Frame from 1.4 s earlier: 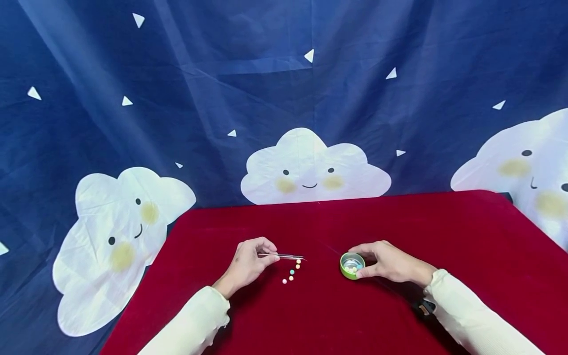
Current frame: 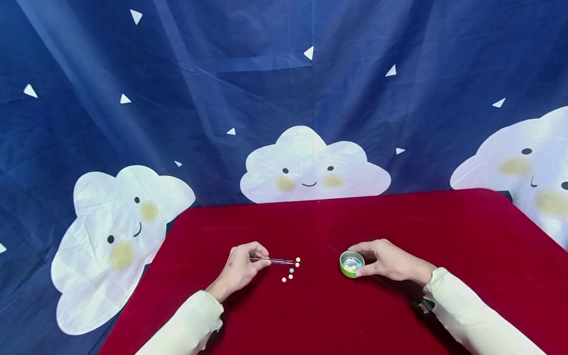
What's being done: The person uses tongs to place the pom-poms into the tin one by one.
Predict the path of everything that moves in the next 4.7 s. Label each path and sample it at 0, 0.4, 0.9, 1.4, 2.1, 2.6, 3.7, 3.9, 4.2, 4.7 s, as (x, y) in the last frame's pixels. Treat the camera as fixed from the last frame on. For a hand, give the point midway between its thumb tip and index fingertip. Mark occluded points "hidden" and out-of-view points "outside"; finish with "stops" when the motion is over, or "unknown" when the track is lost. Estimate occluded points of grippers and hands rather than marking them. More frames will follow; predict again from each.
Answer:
metal tweezers: (275, 260) (276, 260) (275, 259) (284, 254) (298, 249) (309, 249) (321, 256) (321, 257) (312, 255) (296, 254)
pale yellow pom-pom: (296, 264) (297, 264) (297, 263) (307, 259) (321, 254) (334, 255) hidden hidden hidden hidden
left hand: (267, 262) (268, 261) (267, 260) (276, 255) (290, 249) (301, 250) (312, 256) (310, 256) (305, 254) (289, 255)

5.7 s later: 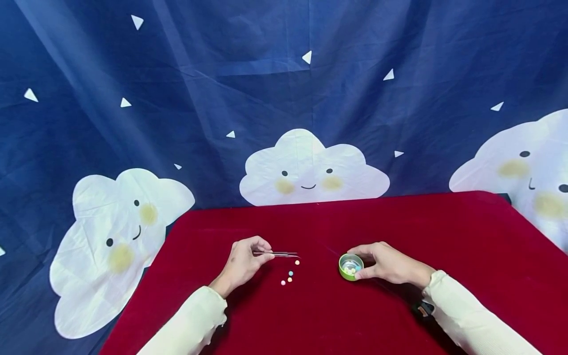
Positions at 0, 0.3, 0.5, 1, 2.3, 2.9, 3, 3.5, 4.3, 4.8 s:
metal tweezers: (278, 253) (275, 255) (275, 257) (276, 258) (299, 252) (313, 253) (315, 254) (321, 257) (319, 258) (314, 257)
peach pom-pom: (297, 262) (297, 262) (297, 262) (296, 264) (322, 256) (336, 260) (338, 261) hidden hidden hidden
left hand: (271, 255) (268, 257) (267, 258) (268, 260) (290, 252) (304, 253) (306, 254) (312, 257) (310, 259) (306, 257)

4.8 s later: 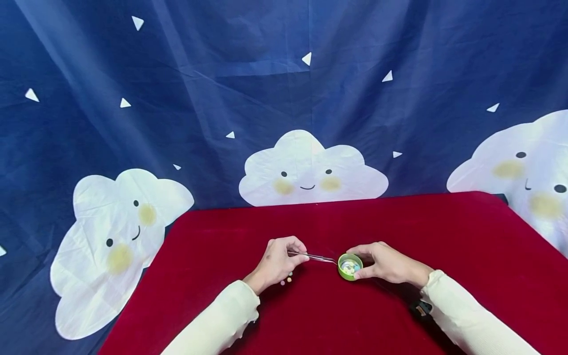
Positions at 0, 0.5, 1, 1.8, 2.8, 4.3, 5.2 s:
metal tweezers: (313, 256) (303, 255) (290, 256) (274, 257) (266, 265) (275, 258) (298, 252)
light blue pom-pom: (290, 273) (290, 273) (290, 273) (290, 273) (290, 273) (297, 263) (322, 258)
left hand: (306, 257) (296, 257) (282, 258) (265, 260) (257, 268) (265, 261) (290, 253)

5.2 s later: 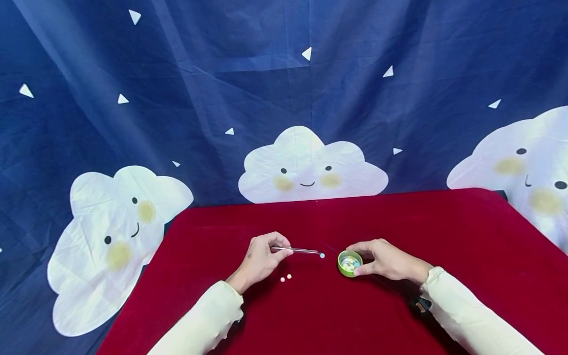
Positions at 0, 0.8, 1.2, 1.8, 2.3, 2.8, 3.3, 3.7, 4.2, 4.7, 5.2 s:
metal tweezers: (298, 249) (315, 250) (320, 254) (319, 255) (314, 255) (306, 251) (287, 257) (278, 261) (268, 267) stops
light blue pom-pom: (322, 255) (338, 258) (342, 262) hidden hidden hidden hidden hidden hidden hidden hidden
left hand: (289, 251) (306, 251) (311, 254) (310, 257) (307, 257) (298, 254) (278, 259) (269, 265) (259, 271) (257, 274) (256, 275)

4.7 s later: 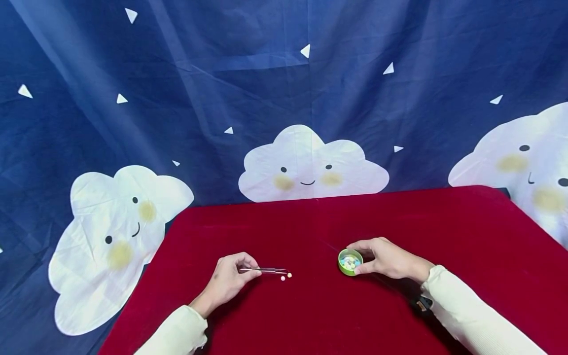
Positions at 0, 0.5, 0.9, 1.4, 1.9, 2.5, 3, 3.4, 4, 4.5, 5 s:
metal tweezers: (265, 270) (266, 271) (268, 268) (276, 260) (293, 253) (309, 251) (319, 252) (320, 255) (315, 253) (310, 253) (301, 252)
pale yellow pom-pom: (289, 275) (289, 274) (290, 272) (299, 263) (317, 257) (333, 256) (343, 260) hidden hidden hidden hidden
left hand: (257, 273) (256, 274) (258, 271) (267, 262) (284, 255) (301, 252) (311, 254) (310, 257) (307, 256) (302, 255) (293, 254)

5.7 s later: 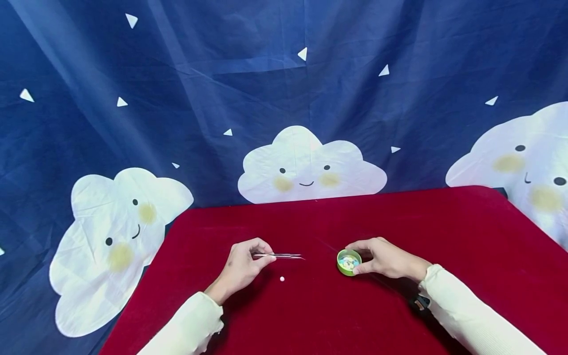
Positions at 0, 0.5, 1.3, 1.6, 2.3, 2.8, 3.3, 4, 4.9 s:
metal tweezers: (280, 255) (268, 262) (257, 274) (261, 275) (268, 264) (290, 257) (306, 252) (318, 253) (297, 253)
pale pink pom-pom: (281, 279) (281, 279) (281, 279) (283, 279) (291, 267) (313, 262) (329, 257) hidden hidden
left hand: (271, 258) (257, 265) (247, 277) (250, 278) (259, 266) (281, 260) (298, 254) (310, 254) (289, 256)

